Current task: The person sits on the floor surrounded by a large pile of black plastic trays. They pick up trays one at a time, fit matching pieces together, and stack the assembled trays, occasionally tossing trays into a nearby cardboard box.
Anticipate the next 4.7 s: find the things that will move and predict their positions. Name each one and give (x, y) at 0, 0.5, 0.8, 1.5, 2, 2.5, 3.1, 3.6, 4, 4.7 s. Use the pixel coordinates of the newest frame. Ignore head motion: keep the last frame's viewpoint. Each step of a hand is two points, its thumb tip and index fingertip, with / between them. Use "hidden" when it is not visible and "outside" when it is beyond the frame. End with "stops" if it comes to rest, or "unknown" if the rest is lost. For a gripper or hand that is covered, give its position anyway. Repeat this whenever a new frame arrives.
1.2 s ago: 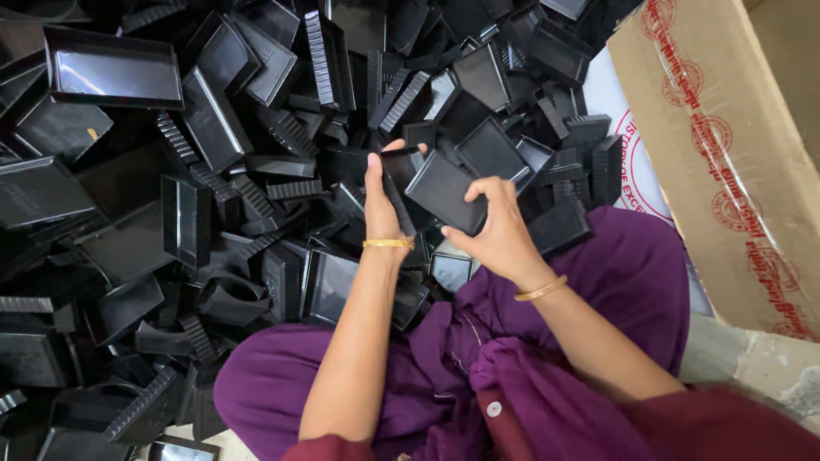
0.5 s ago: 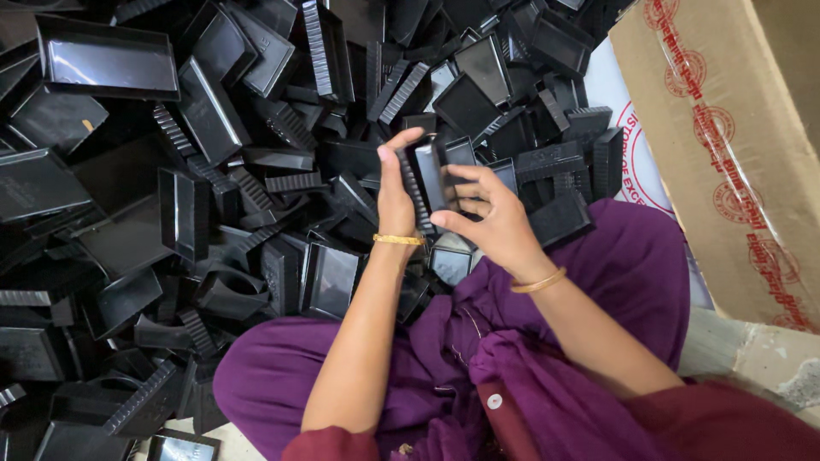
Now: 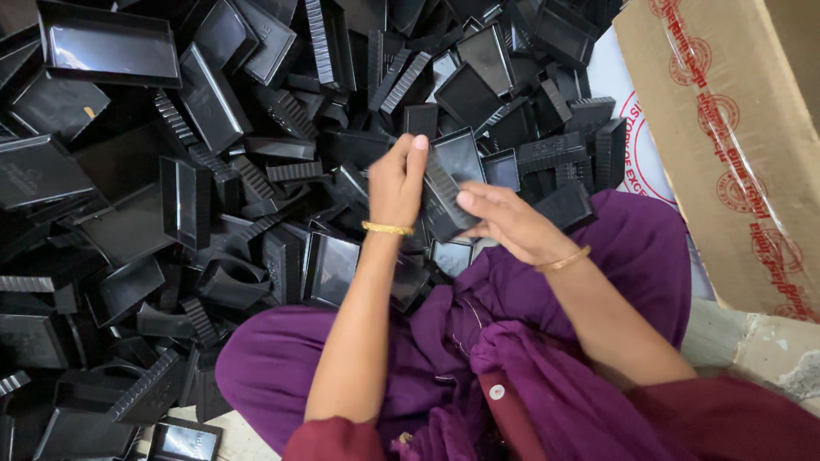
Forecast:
black ribbed plastic tray: (442, 196) (685, 66) hidden hidden hidden hidden hidden hidden hidden hidden
black plastic tray lid: (443, 209) (685, 66) hidden hidden hidden hidden hidden hidden hidden hidden
black ribbed plastic tray: hidden hidden (363, 191) (471, 235) (440, 210) (433, 222) (443, 232) (446, 223) hidden hidden
black plastic tray lid: hidden hidden hidden (521, 167) (455, 204) (454, 212) (453, 229) (443, 234) hidden hidden
black plastic tray lid: hidden hidden hidden hidden hidden hidden hidden hidden (337, 170) (445, 200)
left hand: (419, 139)/(419, 156) (374, 168)/(365, 162) (338, 157)/(336, 151) (462, 226)/(482, 191) (450, 176)/(438, 146) (430, 184)/(452, 136) (430, 196)/(456, 158) (401, 163)/(413, 182) (357, 173)/(337, 180) (432, 151)/(441, 139)
right hand: (457, 210)/(443, 191) (694, 119)/(669, 123) (690, 132)/(669, 112) (532, 171)/(528, 150) (465, 214)/(462, 179) (464, 225)/(469, 178) (450, 247)/(456, 196) (463, 261)/(470, 248) (612, 119)/(586, 118) (462, 188)/(479, 155)

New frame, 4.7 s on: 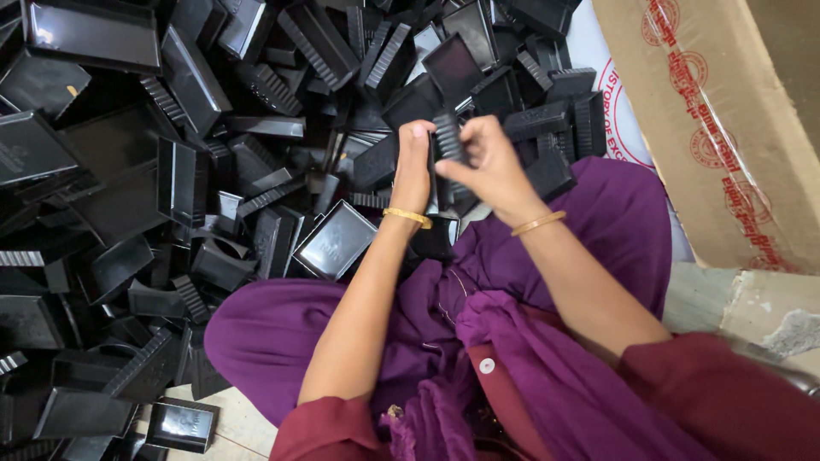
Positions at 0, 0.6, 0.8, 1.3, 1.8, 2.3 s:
black ribbed plastic tray: (452, 156) (440, 178) (436, 173) hidden hidden hidden
black plastic tray lid: hidden hidden hidden hidden (423, 146) (429, 172)
black ribbed plastic tray: hidden hidden hidden hidden (480, 120) (447, 166)
left hand: (417, 127)/(426, 116) (418, 126)/(404, 138) (418, 124)/(392, 149) (357, 125)/(345, 112) (381, 130)/(396, 117) (406, 132)/(433, 113)
right hand: (446, 163)/(463, 131) (451, 170)/(430, 160) (449, 191)/(448, 173) (563, 132)/(558, 106) (498, 139)/(501, 100) (451, 182)/(457, 135)

